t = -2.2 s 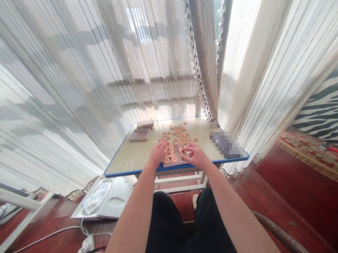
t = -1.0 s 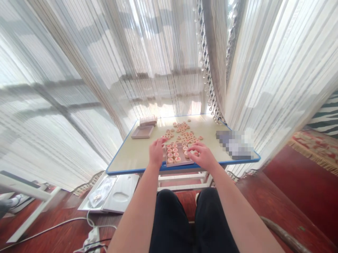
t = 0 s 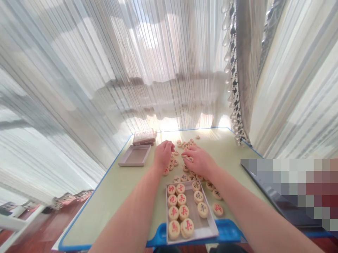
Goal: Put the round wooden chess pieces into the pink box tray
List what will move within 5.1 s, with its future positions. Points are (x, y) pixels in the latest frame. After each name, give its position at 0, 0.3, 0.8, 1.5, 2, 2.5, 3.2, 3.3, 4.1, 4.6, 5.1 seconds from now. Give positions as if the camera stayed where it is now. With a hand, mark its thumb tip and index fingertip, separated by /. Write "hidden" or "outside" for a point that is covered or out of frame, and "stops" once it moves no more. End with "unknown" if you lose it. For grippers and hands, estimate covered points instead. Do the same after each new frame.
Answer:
left hand: (171, 142)/(174, 149) (173, 145)/(176, 146) (174, 152)/(177, 151) (182, 156)/(187, 158) (181, 155)/(185, 154) (181, 154)/(184, 154) (183, 155)/(187, 158) (183, 155)/(187, 158) (180, 152)/(185, 155) (187, 154)/(189, 144) (188, 149)/(190, 145)
right hand: (185, 158)/(181, 155) (187, 153)/(185, 150) (202, 152)/(200, 154) (197, 151)/(192, 152) (190, 152)/(192, 150) (194, 153)/(195, 153) (196, 152)/(198, 152) (197, 152)/(198, 152) (198, 155)/(198, 150) (192, 151)/(191, 151) (190, 147)/(187, 147)

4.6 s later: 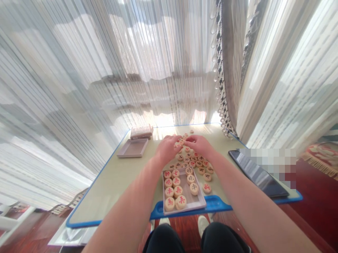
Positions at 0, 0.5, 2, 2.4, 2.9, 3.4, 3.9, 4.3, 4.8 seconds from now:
round wooden piece with black chariot character: (186, 143) (183, 141) (199, 194) (196, 196) (197, 195) (198, 198) (199, 197) (197, 196) (199, 200)
left hand: (181, 146)/(183, 138) (182, 141)/(183, 138) (146, 169)/(157, 167) (146, 171)/(157, 172) (151, 173)/(158, 177) (151, 172)/(158, 173) (152, 172)/(159, 172) (153, 170)/(158, 172) (155, 170)/(158, 173)
right hand: (185, 143)/(185, 144) (183, 139)/(181, 139) (199, 204)/(195, 192) (199, 205)/(194, 193) (200, 204)/(195, 193) (204, 206)/(194, 199) (206, 206)/(198, 201) (207, 207)/(195, 202) (207, 206)/(197, 205)

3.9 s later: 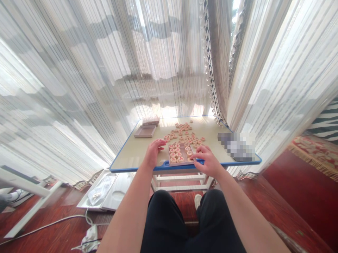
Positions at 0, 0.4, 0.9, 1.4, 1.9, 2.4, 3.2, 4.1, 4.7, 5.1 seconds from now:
left hand: (161, 140)/(165, 142) (162, 139)/(165, 142) (162, 139)/(165, 143) (164, 141)/(166, 146) (165, 141)/(166, 146) (166, 144)/(167, 148) (167, 144)/(168, 144) (169, 118)/(169, 120) (171, 130)/(172, 131) (170, 128)/(173, 127)
right hand: (195, 162)/(190, 160) (195, 163)/(188, 160) (195, 162)/(189, 161) (186, 162)/(183, 159) (188, 162)/(184, 156) (199, 160)/(191, 151) (200, 158)/(191, 151) (195, 127)/(191, 123) (192, 130)/(192, 135) (193, 127)/(190, 128)

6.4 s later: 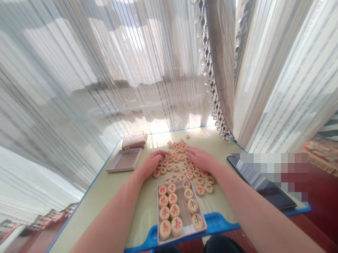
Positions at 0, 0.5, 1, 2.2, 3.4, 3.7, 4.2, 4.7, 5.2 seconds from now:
round wooden piece with black chariot character: (198, 221) (198, 221) (198, 221) (198, 221) (198, 217) (198, 215) (198, 213) (195, 207) (195, 207)
round wooden piece with black horse character: hidden (200, 149) (198, 161) (211, 178) hidden hidden (201, 222) stops
left hand: (161, 159)/(168, 154) (167, 161)/(171, 158) (169, 161)/(170, 159) (168, 170)/(167, 166) (162, 190)/(163, 186) (162, 190)/(163, 187) (160, 188)/(161, 186) (168, 192)/(172, 184) (170, 190)/(175, 187)
right hand: (187, 152)/(185, 148) (201, 150)/(198, 151) (198, 165)/(196, 161) (213, 179)/(210, 175) (201, 229)/(194, 220) (202, 229)/(194, 221) (204, 229)/(198, 223) (207, 227)/(201, 222) (211, 224)/(204, 218)

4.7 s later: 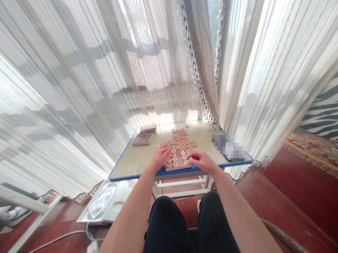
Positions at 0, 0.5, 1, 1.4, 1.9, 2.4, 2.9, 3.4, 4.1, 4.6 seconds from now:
left hand: (170, 149)/(173, 148) (171, 148)/(174, 150) (168, 145)/(174, 150) (162, 143)/(168, 146) (162, 145)/(169, 146) (161, 144)/(168, 146) (160, 144)/(166, 146) (161, 144)/(165, 148) (160, 138)/(162, 139) (172, 132)/(172, 133)
right hand: (189, 161)/(187, 161) (191, 159)/(188, 159) (194, 160)/(189, 158) (194, 159)/(189, 158) (192, 159)/(189, 159) (193, 157)/(190, 158) (187, 147)/(185, 147) (184, 136)/(184, 137) (188, 129)/(188, 129) (186, 132)/(186, 129)

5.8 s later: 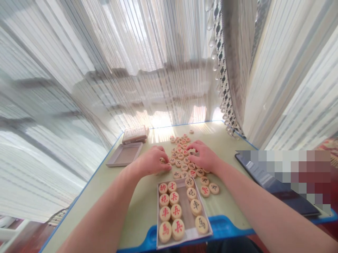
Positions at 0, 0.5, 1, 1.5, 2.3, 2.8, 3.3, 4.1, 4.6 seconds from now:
round wooden piece with black advisor character: (166, 163) (169, 162) (177, 161) (180, 160) (181, 180) (182, 184) (181, 186) (182, 189) hidden
left hand: (173, 168)/(169, 166) (171, 166)/(174, 162) (178, 170)/(181, 160) (181, 168)/(184, 158) (166, 179)/(167, 176) (172, 181)/(172, 177) (174, 182)/(173, 178) (173, 177)/(170, 176) (180, 190)/(180, 198)
right hand: (190, 156)/(186, 150) (189, 155)/(186, 147) (182, 168)/(182, 163) (182, 167)/(180, 160) (182, 187)/(180, 179) (182, 191)/(178, 183) (182, 191)/(179, 184) (187, 183)/(184, 187) (190, 183)/(188, 190)

